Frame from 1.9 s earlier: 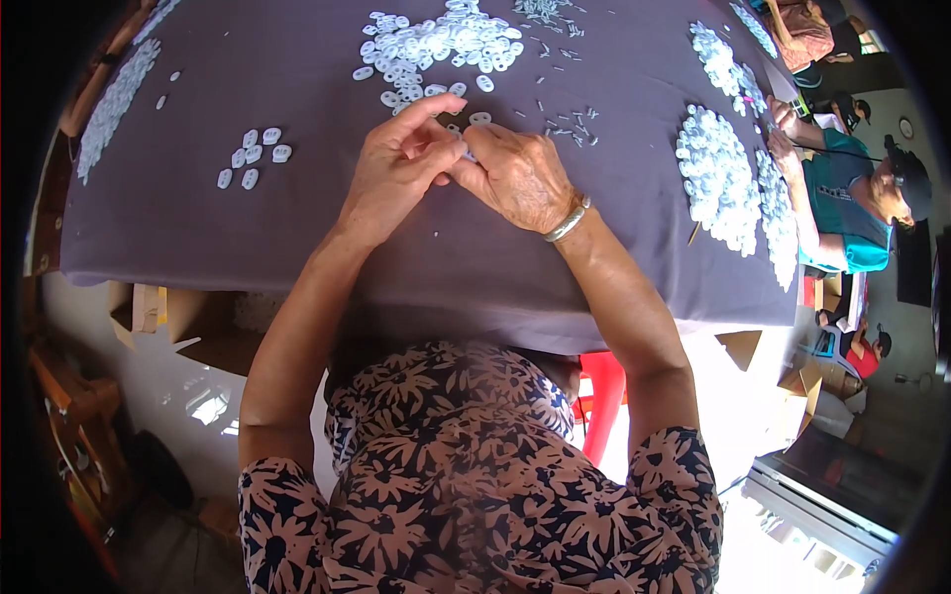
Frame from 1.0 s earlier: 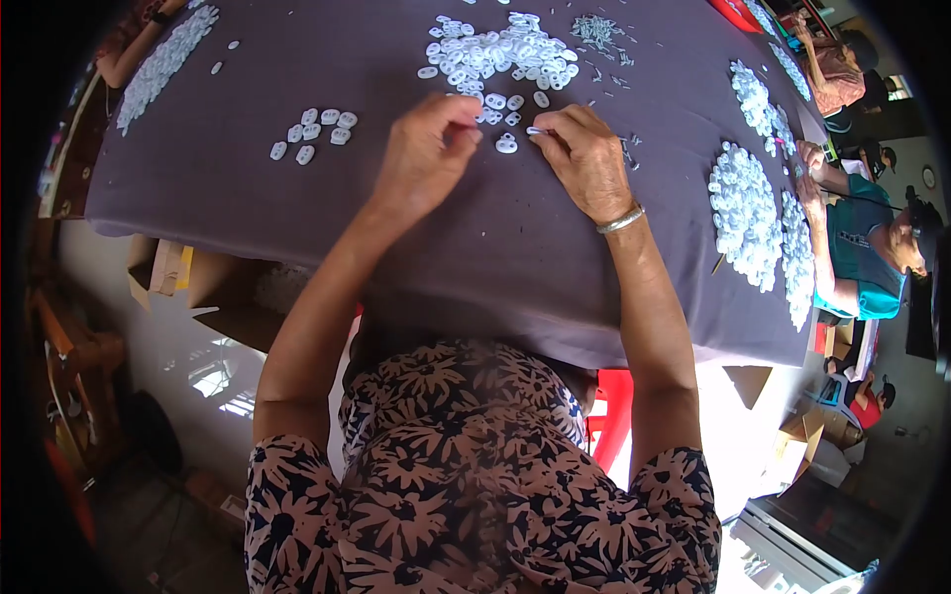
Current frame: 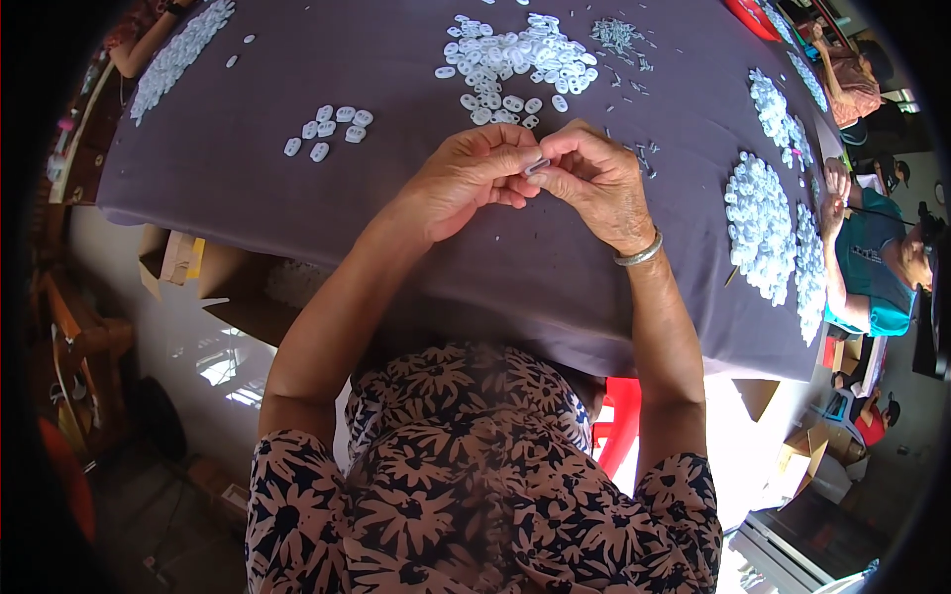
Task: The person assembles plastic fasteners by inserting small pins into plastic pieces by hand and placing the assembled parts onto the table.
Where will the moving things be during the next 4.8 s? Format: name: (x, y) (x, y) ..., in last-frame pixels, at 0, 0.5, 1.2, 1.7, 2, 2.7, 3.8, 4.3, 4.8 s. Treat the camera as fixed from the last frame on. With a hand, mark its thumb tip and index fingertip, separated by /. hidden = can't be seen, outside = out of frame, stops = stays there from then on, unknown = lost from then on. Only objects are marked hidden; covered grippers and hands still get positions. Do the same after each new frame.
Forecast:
white oval plastic fastener: (536, 165) (555, 171) (543, 173) stops
small white plastic insert: (524, 142) (524, 142) (523, 147) (522, 121) (521, 124) (518, 124) stops
left hand: (533, 149)/(539, 152) (462, 99)/(464, 99) (487, 112)/(486, 103) (512, 136)/(507, 91) (510, 132)/(509, 92) (506, 125)/(513, 96) (509, 131)/(519, 116) (500, 118)/(507, 115) (501, 121)/(505, 118)
right hand: (535, 172)/(538, 158) (561, 161)/(570, 157) (527, 150)/(527, 137) (529, 121)/(527, 118) (537, 121)/(530, 118) (533, 118)/(521, 141) (538, 118)/(528, 129) (524, 131)/(523, 124) (523, 133)/(521, 125)

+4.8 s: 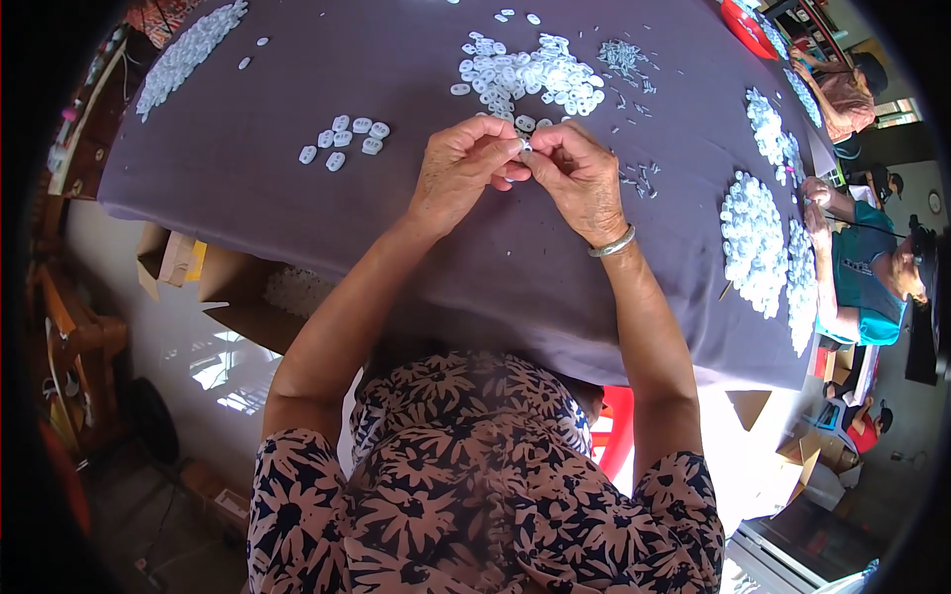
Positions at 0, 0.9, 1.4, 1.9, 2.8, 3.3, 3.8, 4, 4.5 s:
white oval plastic fastener: (557, 192) (557, 192) (557, 192) (554, 186) (540, 169) stops
small white plastic insert: (525, 146) (528, 152) (528, 154) (512, 144) (511, 148) (519, 153) (533, 161) stops
left hand: (515, 140)/(519, 137) (520, 153)/(521, 129) (523, 153)/(524, 123) (509, 144)/(501, 104) (508, 147)/(495, 112) (518, 153)/(505, 114) (530, 166)/(519, 126) stops
right hand: (534, 152)/(533, 144) (539, 154)/(537, 156) (580, 128)/(571, 136) (554, 195)/(563, 181) (597, 158)/(602, 152) (577, 144)/(577, 148) (555, 144)/(547, 147) (550, 143)/(544, 146) (545, 145)/(539, 151)

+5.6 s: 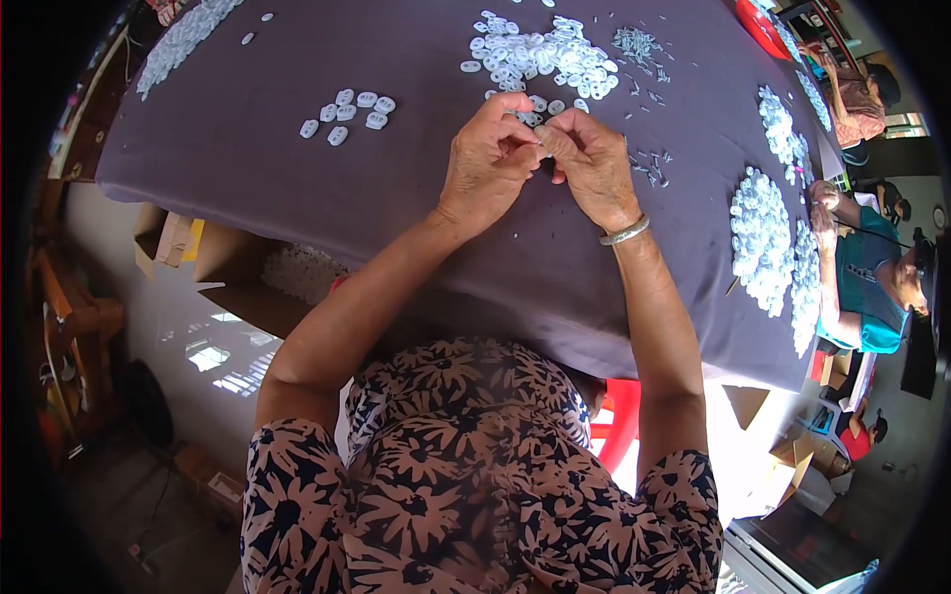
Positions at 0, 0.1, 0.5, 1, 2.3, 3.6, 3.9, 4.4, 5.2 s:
white oval plastic fastener: (523, 152) (523, 152) (523, 152) (523, 152) (522, 157) (552, 163) stops
small white plastic insert: (539, 147) (540, 145) (546, 145) (508, 112) (511, 114) (554, 142) (553, 141) (552, 148) (542, 146)
left hand: (542, 149)/(533, 111) (542, 149)/(533, 111) (543, 149)/(537, 123) (501, 103)/(488, 76) (506, 113)/(489, 83) (545, 138)/(548, 98) (544, 141)/(546, 98) (542, 146)/(538, 105) (536, 138)/(522, 110)
right hand: (544, 128)/(545, 140) (544, 128)/(545, 141) (601, 104)/(581, 122) (554, 153)/(555, 139) (531, 161)/(532, 149) (575, 123)/(559, 127) (564, 128)/(553, 130) (556, 139)/(558, 136) (549, 134)/(549, 139)

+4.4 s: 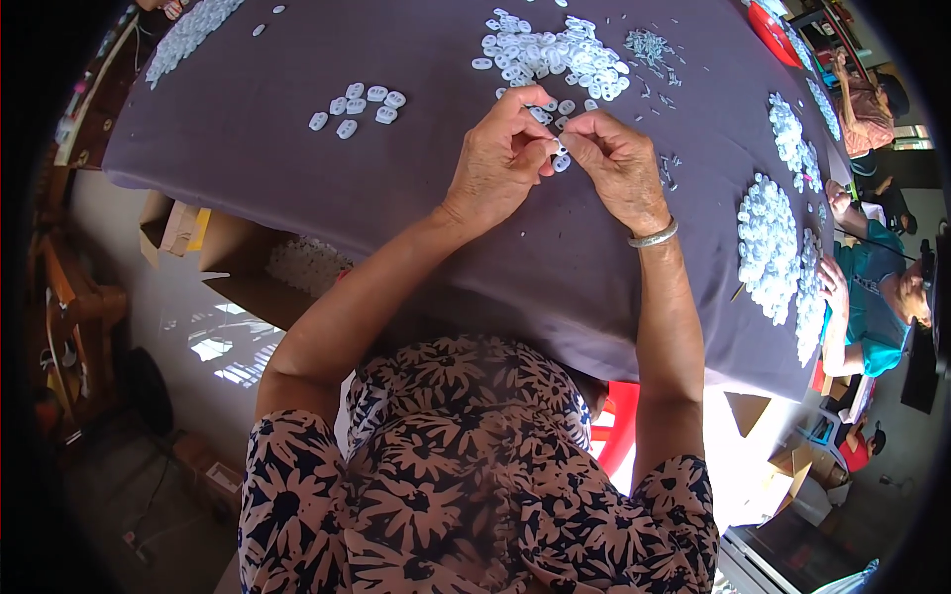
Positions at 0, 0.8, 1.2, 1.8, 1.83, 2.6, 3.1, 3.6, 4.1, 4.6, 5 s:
white oval plastic fastener: hidden hidden hidden hidden hidden (568, 139) (567, 135) (563, 137) (583, 143) (585, 151) (579, 117)
small white plastic insert: (560, 147) (550, 144) (557, 143) (552, 131) (551, 131) (538, 120) (537, 119) (539, 119) (540, 119) (540, 121) (560, 145)
left hand: (551, 144)/(548, 103) (545, 137)/(531, 108) (550, 136)/(538, 108) (546, 132)/(537, 98) (546, 131)/(538, 96) (529, 119)/(521, 91) (527, 119)/(520, 91) (529, 118)/(523, 91) (532, 120)/(524, 91) (531, 121)/(523, 93) (551, 139)/(548, 106)
right hand: (565, 138)/(567, 135) (558, 133)/(558, 137) (587, 123)/(570, 132) (560, 137)/(557, 139) (560, 137)/(558, 140) (577, 144)/(582, 127) (587, 134)/(587, 121) (571, 144)/(574, 129) (603, 130)/(621, 135) (587, 155)/(590, 140) (590, 118)/(585, 112)

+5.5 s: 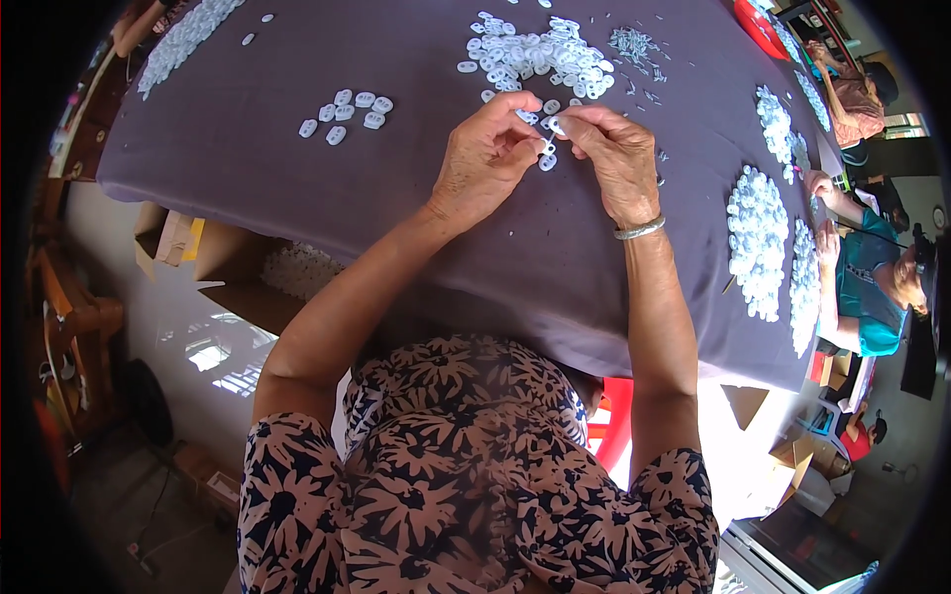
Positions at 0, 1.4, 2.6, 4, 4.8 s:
white oval plastic fastener: (556, 126) (574, 147) hidden hidden hidden
small white plastic insert: (548, 147) (467, 85) (527, 113) (544, 128) (541, 129)
left hand: (540, 144)/(538, 107) (465, 86)/(450, 62) (518, 110)/(512, 84) (533, 124)/(532, 96) (530, 125)/(529, 95)
right hand: (567, 124)/(560, 116) (581, 135)/(581, 130) (551, 100)/(546, 102) (549, 112)/(544, 111) (543, 112)/(539, 113)

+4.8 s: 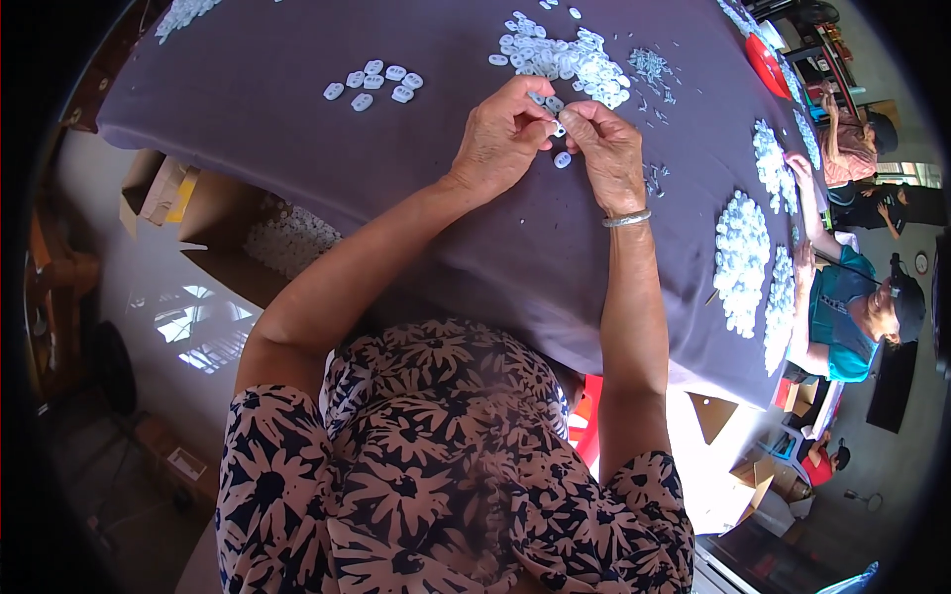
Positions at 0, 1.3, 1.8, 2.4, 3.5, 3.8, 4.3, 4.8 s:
small white plastic insert: (559, 129) (555, 128) (555, 126) (545, 123) (547, 118) (521, 92) (514, 92) (534, 106)
left hand: (550, 124)/(553, 96) (549, 123)/(540, 102) (545, 121)/(542, 109) (541, 118)/(531, 102) (542, 120)/(541, 90) (522, 96)/(513, 68) (508, 88)/(497, 64) (530, 101)/(526, 76)
right hand: (563, 114)/(559, 114) (570, 104)/(561, 117) (567, 118)/(565, 116) (552, 113)/(550, 118) (556, 127)/(551, 128) (606, 110)/(602, 110) (618, 129)/(617, 130) (587, 165)/(594, 158)

